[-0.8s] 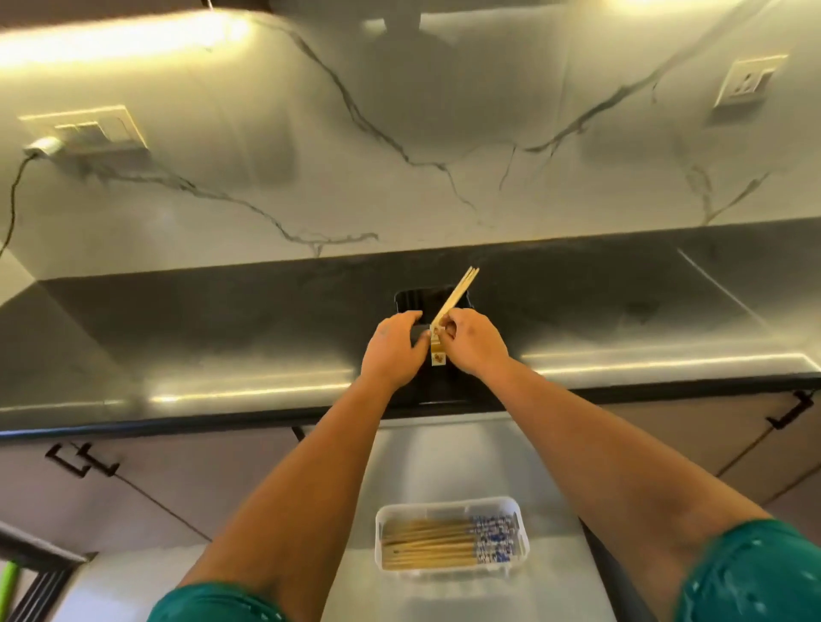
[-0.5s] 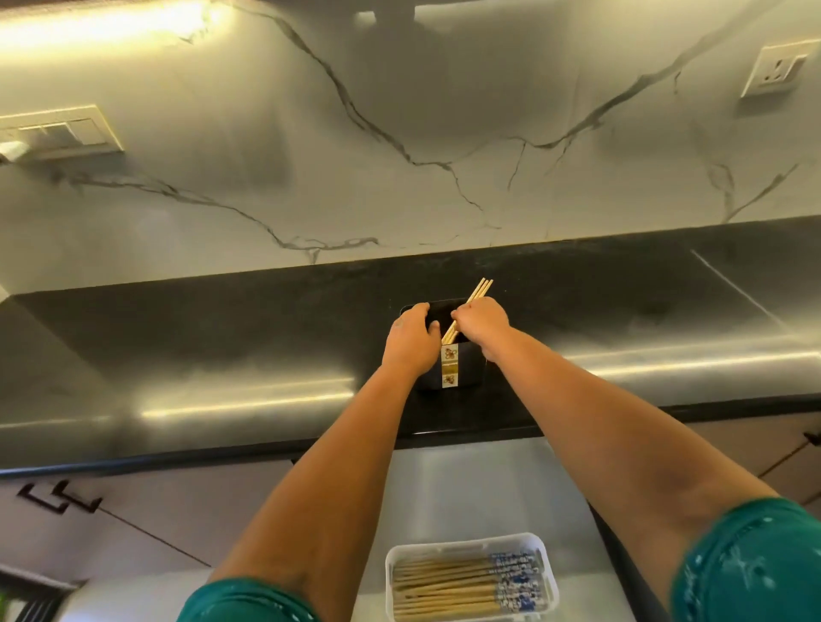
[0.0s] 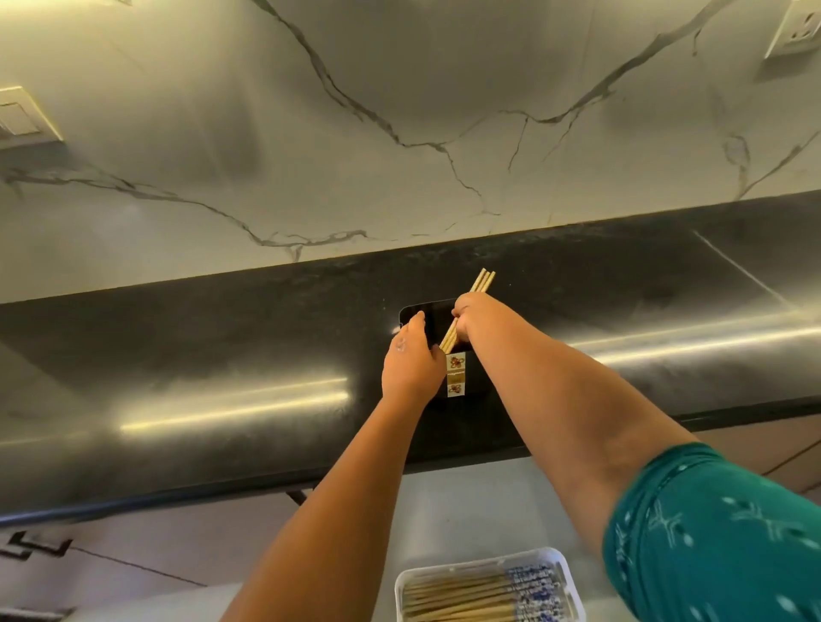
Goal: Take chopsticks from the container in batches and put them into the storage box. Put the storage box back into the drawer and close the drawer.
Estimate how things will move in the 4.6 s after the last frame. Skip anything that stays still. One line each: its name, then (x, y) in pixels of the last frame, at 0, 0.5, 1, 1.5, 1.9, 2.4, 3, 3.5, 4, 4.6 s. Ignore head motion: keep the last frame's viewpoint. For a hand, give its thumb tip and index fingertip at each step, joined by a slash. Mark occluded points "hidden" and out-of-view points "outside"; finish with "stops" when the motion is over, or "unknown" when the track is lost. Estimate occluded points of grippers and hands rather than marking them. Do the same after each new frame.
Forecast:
bunch of wooden chopsticks: (466, 313) (504, 273) (450, 472) (501, 597) (473, 594) hidden hidden hidden hidden hidden
left hand: (435, 345)/(419, 310) (489, 324)/(459, 292) (504, 465)/(523, 446) (433, 597)/(438, 582) (420, 607)/(403, 608) (413, 605)/(410, 590) (407, 577)/(408, 587) (397, 573)/(401, 582) (413, 610)/(414, 618) outside/(416, 614)
right hand: (451, 315)/(457, 318) (489, 285)/(481, 275) (526, 539)/(528, 454) (582, 606)/(559, 580) (536, 599)/(515, 563) (585, 559)/(576, 548) (578, 547)/(552, 565) (574, 546)/(563, 564) (565, 583)/(564, 591) (575, 603)/(570, 586)

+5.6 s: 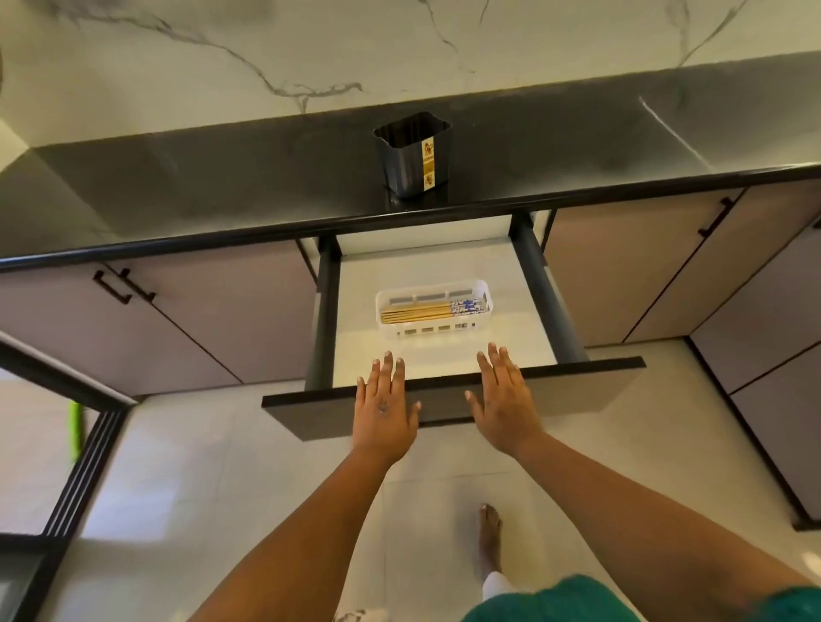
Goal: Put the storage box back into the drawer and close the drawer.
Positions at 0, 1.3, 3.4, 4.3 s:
kitchen drawer with black handle: (444, 339) (438, 285) (424, 242) (425, 234)
left hand: (417, 399)/(398, 359) (417, 355)/(382, 308) (385, 254)/(376, 250) (408, 258)/(386, 243)
right hand: (470, 395)/(482, 356) (491, 344)/(477, 298) (455, 244)/(458, 250) (463, 239)/(473, 231)

